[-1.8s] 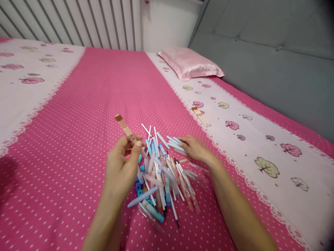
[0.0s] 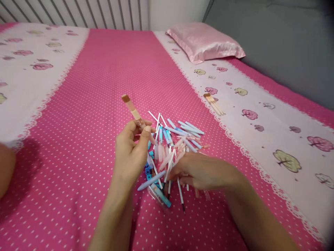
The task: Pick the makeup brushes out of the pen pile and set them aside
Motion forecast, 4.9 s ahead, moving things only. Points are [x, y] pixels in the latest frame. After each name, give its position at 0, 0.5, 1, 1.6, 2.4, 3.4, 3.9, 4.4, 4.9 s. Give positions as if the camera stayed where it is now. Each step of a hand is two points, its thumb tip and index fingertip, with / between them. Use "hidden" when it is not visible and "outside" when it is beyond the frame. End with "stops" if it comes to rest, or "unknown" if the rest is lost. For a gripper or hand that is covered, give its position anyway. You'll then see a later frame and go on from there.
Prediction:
beige brush-like pen with brown tip: [139, 120] [139, 120] [140, 120] [141, 121] [173, 138] [178, 140] [178, 140] [170, 132] [155, 125]
small brown cap: hidden hidden hidden hidden [202, 119] [200, 117] [195, 118] [173, 106] [140, 97]
pile of pastel pens: [170, 158] [170, 154] [171, 154] [173, 154] [181, 159] stops
left hand: [152, 127]/[152, 124] [151, 126]/[152, 124] [152, 127]/[151, 124] [153, 127]/[153, 124] [177, 142]/[175, 149] [176, 146]/[175, 154] [177, 146]/[176, 153] [176, 138]/[174, 140] [169, 131]/[162, 132]
right hand: [183, 178]/[167, 187] [162, 166]/[154, 170] [155, 171]/[155, 176] [160, 169]/[156, 170] [200, 124]/[198, 117] [201, 119]/[197, 113] [195, 122]/[192, 117] [190, 126]/[188, 110] [165, 155]/[172, 153]

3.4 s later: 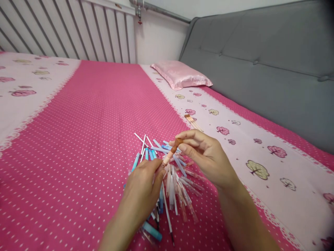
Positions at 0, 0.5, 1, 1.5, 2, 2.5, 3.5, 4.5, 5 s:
beige brush-like pen with brown tip: [164, 163] [164, 162] [155, 155] [140, 150] [135, 149] [134, 144] [212, 125] [197, 124] [195, 124]
small brown cap: [178, 142] [174, 143] [157, 132] [127, 126] [113, 128] [112, 122] [214, 108] [186, 116] [186, 115]
left hand: [163, 169]/[162, 177] [163, 169]/[163, 176] [161, 162]/[160, 164] [154, 156]/[148, 156] [150, 154]/[144, 154] [152, 156]/[146, 150] [153, 156]/[148, 153] stops
right hand: [179, 145]/[176, 139] [174, 147]/[172, 143] [172, 150]/[169, 136] [151, 180]/[159, 177] [152, 175]/[154, 170] [152, 167]/[153, 166] [211, 136]/[210, 135] [207, 131]/[206, 131] [206, 129]/[205, 130]

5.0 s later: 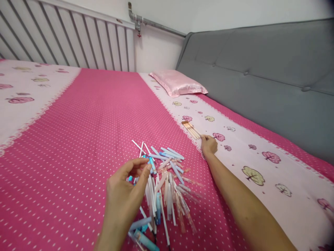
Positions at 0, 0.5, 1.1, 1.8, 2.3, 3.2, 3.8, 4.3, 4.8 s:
pile of pastel pens: [163, 190] [163, 190] [163, 190] [161, 191] [159, 194] stops
left hand: [149, 165]/[147, 162] [149, 165]/[146, 161] [144, 164]/[140, 162] [139, 166]/[134, 164] [152, 167]/[147, 159] [139, 164]/[129, 157] [152, 170]/[143, 156] [152, 169]/[147, 158] [145, 163]/[144, 159]
right hand: [203, 136]/[203, 136] [203, 136]/[202, 136] [204, 136]/[203, 136] [191, 142]/[191, 141] [157, 157]/[151, 159] [162, 153]/[160, 150] [152, 161]/[147, 151] [157, 156]/[150, 152] [171, 155]/[163, 152]

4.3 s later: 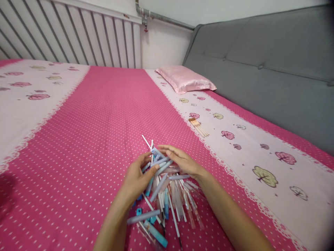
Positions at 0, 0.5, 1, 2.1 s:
pile of pastel pens: [164, 188] [165, 189] [163, 186] [169, 205]
left hand: [160, 164]/[154, 153] [154, 157]/[152, 154] [144, 156]/[143, 153] outside
right hand: [165, 151]/[157, 147] [180, 150]/[171, 147] [200, 166]/[197, 160] [236, 234]/[234, 206]

